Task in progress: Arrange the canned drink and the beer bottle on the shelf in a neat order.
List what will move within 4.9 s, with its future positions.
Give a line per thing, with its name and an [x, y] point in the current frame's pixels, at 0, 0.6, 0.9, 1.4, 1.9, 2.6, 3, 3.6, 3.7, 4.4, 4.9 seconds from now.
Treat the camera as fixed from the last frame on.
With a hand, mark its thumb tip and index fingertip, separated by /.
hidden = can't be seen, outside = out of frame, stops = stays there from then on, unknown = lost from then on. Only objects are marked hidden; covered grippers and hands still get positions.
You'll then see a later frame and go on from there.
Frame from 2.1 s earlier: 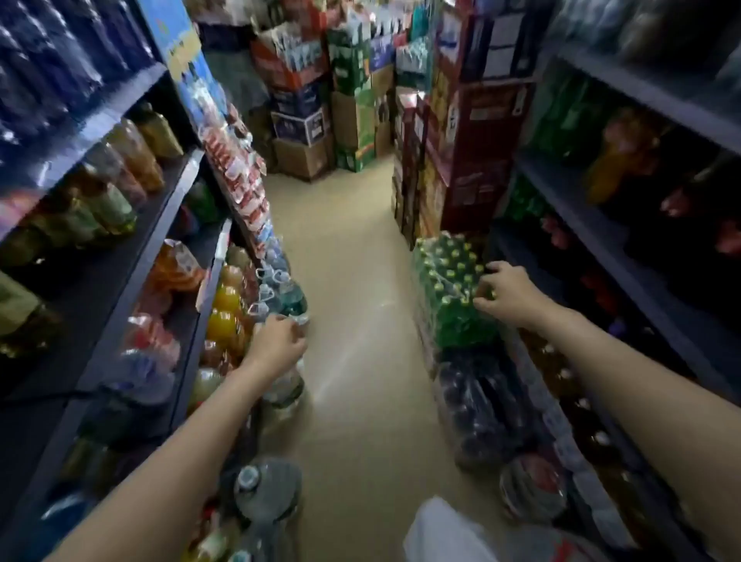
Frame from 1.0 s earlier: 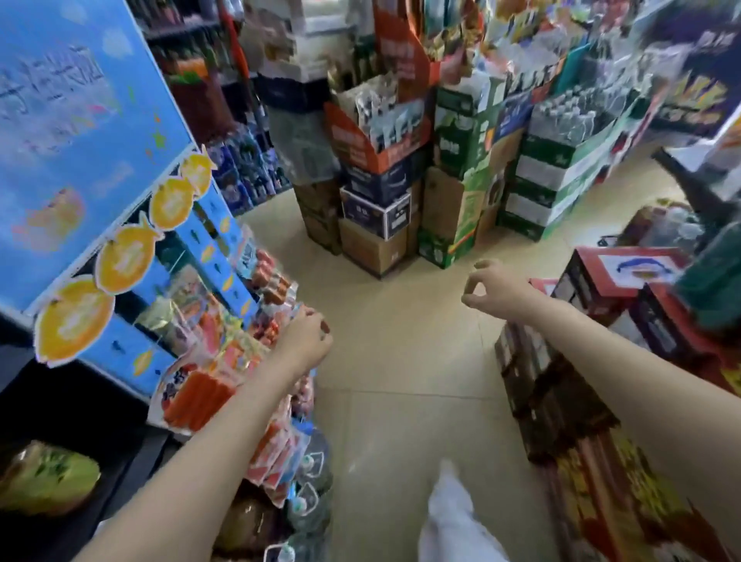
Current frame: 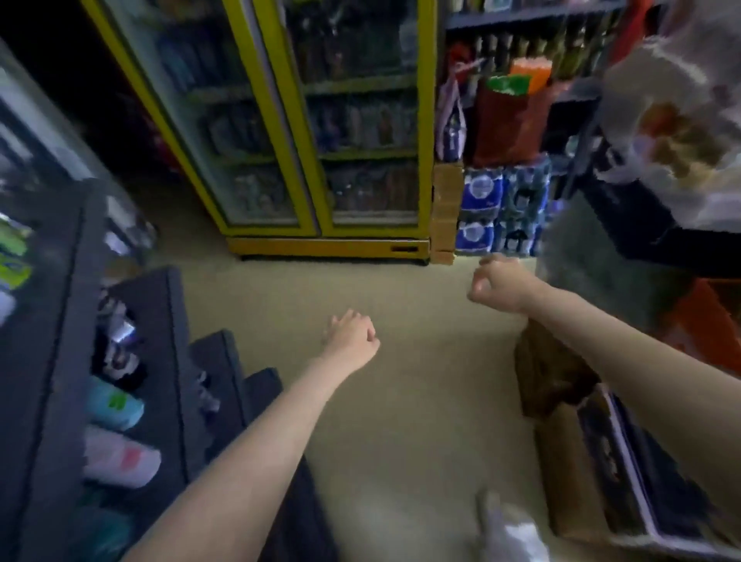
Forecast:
blue and white can with green grapes: hidden outside outside outside outside [43, 11] outside outside stops
tall blue and lime-green can: hidden outside outside outside outside outside outside outside outside outside [74, 142]
left hand: [372, 336]/[372, 336] [181, 253]/[184, 260] [113, 226]/[82, 222] [82, 209]/[44, 215] [62, 214]/[6, 223] [1, 79]/outside outside [17, 139]/outside [52, 193]/[20, 204] [62, 307]/[16, 319] [14, 169]/outside
right hand: [467, 288]/[470, 289] [243, 195]/[244, 198] [160, 162]/[143, 158] [83, 175]/[31, 159] outside [90, 50]/[17, 28] outside outside outside outside [62, 193]/[34, 160]

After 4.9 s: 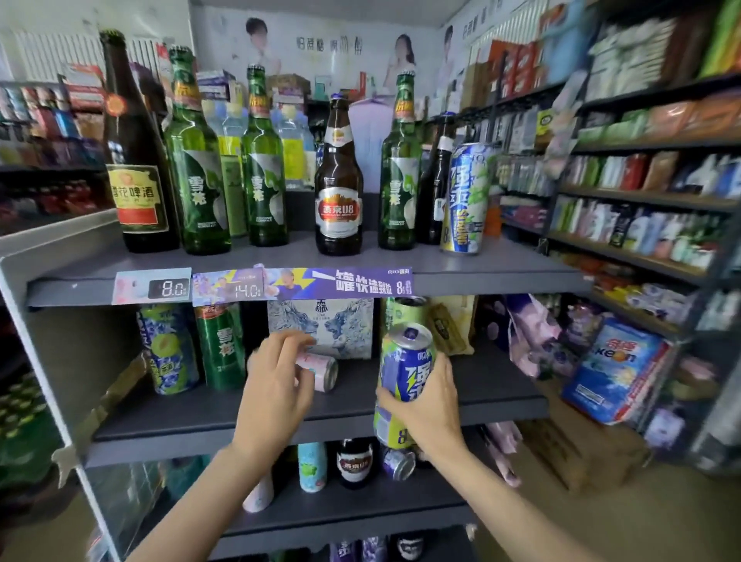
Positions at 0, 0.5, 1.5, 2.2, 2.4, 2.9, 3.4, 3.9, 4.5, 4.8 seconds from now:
blue and white can with green grapes: [468, 198] [468, 198] [466, 200] [444, 199] [445, 197] [426, 194] [444, 196] [456, 194] [483, 194] hidden
tall blue and lime-green can: [404, 385] [594, 171] [544, 179] [597, 161] [597, 161] [597, 161] [597, 161] hidden hidden hidden
brown beer bottle with blue cap: [434, 185] [434, 185] [434, 185] [434, 185] [449, 187] [451, 188] [503, 191] [506, 191] [535, 190] [491, 249]
left hand: [300, 364]/[311, 341] [397, 241]/[395, 218] [477, 236]/[446, 217] [455, 236]/[421, 219] [454, 235]/[419, 223] [436, 235]/[395, 223] [448, 232]/[417, 221] [463, 227]/[426, 215] [402, 244]/[407, 225] [278, 352]/[280, 331]
right hand: [375, 391]/[413, 362] [533, 172]/[565, 145] [468, 218]/[484, 198] [454, 159]/[473, 136] [430, 169]/[455, 137] [438, 153]/[454, 143] [490, 152]/[499, 142] [486, 183]/[500, 165] [508, 206]/[519, 167] [471, 280]/[472, 205]

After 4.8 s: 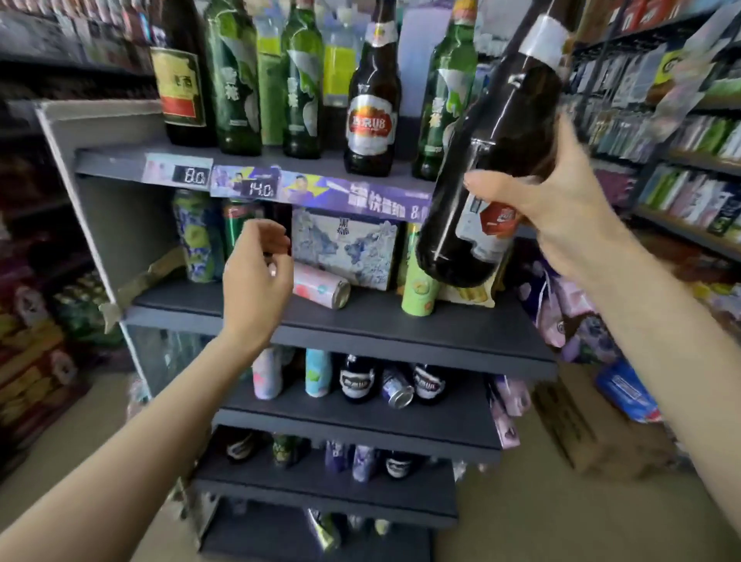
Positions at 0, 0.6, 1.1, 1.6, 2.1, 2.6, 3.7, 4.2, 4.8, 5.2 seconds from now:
brown beer bottle with blue cap: [496, 156] [303, 448] [294, 486] [305, 464] [306, 462] [276, 521] [276, 512] [272, 500] [269, 507] [269, 507]
left hand: [275, 251]/[280, 232] [206, 429]/[209, 408] [238, 465]/[240, 442] [283, 471]/[262, 448] [274, 481]/[266, 459] [241, 506]/[245, 478] [227, 539]/[228, 517] [219, 545]/[224, 527] [224, 487]/[223, 473] [249, 449]/[224, 429]
right hand: [461, 187]/[497, 113] [284, 490]/[307, 422] [279, 509]/[294, 472] [288, 477]/[314, 444] [288, 475]/[316, 441] [262, 548]/[278, 506] [263, 526]/[284, 495] [264, 517]/[283, 485] [275, 508]/[276, 495] [273, 457]/[293, 443]

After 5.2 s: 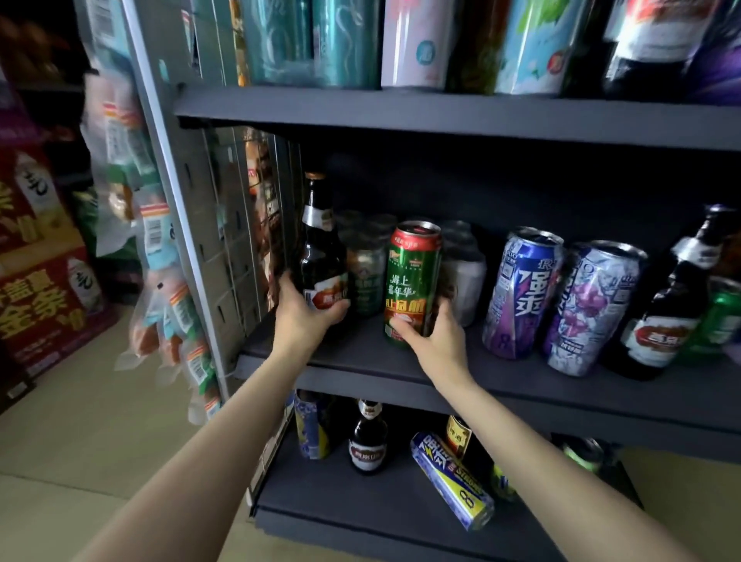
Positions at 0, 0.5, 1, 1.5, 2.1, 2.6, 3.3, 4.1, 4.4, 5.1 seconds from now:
brown beer bottle with orange cap: [322, 264] [330, 329] [399, 490] [405, 453] [413, 450] stops
tall blue and yellow can: [452, 481] [452, 481] [452, 481] [452, 481] [452, 481] [476, 505] [460, 520] [459, 529] [448, 516] [451, 518]
tall blue and lime-green can: [502, 481] [502, 481] [502, 481] [502, 481] [502, 481] [502, 481] [526, 462] [498, 445] [501, 449] [519, 504]
left hand: [347, 300]/[297, 267] [356, 400]/[328, 331] [395, 540]/[384, 457] [365, 490]/[369, 440] [388, 516]/[394, 464] [420, 527]/[417, 476] [482, 530]/[456, 474] [480, 547]/[458, 484] [466, 527]/[446, 471] [473, 532]/[448, 470]
right hand: [391, 319]/[422, 304] [390, 355]/[417, 311] [390, 461]/[404, 455] [393, 423]/[413, 425] [450, 508]/[473, 486] [479, 531]/[480, 513] [515, 466]/[519, 429] [484, 458]/[505, 439] [491, 459]/[512, 430] [495, 503]/[521, 488]

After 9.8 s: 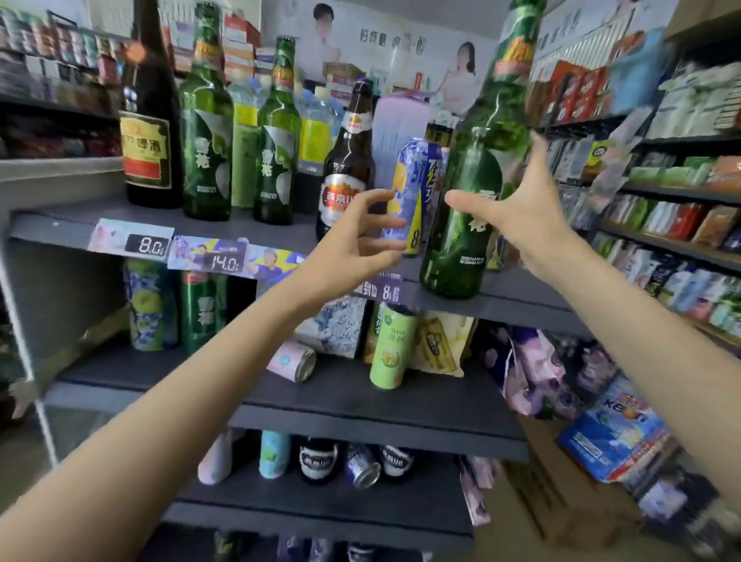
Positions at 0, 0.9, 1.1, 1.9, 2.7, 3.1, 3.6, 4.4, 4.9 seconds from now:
green glass beer bottle: [480, 174] outside outside outside outside outside outside hidden hidden
slim light green can: outside outside outside outside outside outside outside outside [283, 350]
tall blue and pink can: hidden hidden hidden outside outside outside outside outside [425, 343]
left hand: [398, 253]/[397, 201] outside outside outside outside outside outside outside [294, 410]/[305, 351]
right hand: [448, 193]/[516, 129] outside outside outside outside outside outside outside [416, 321]/[470, 223]

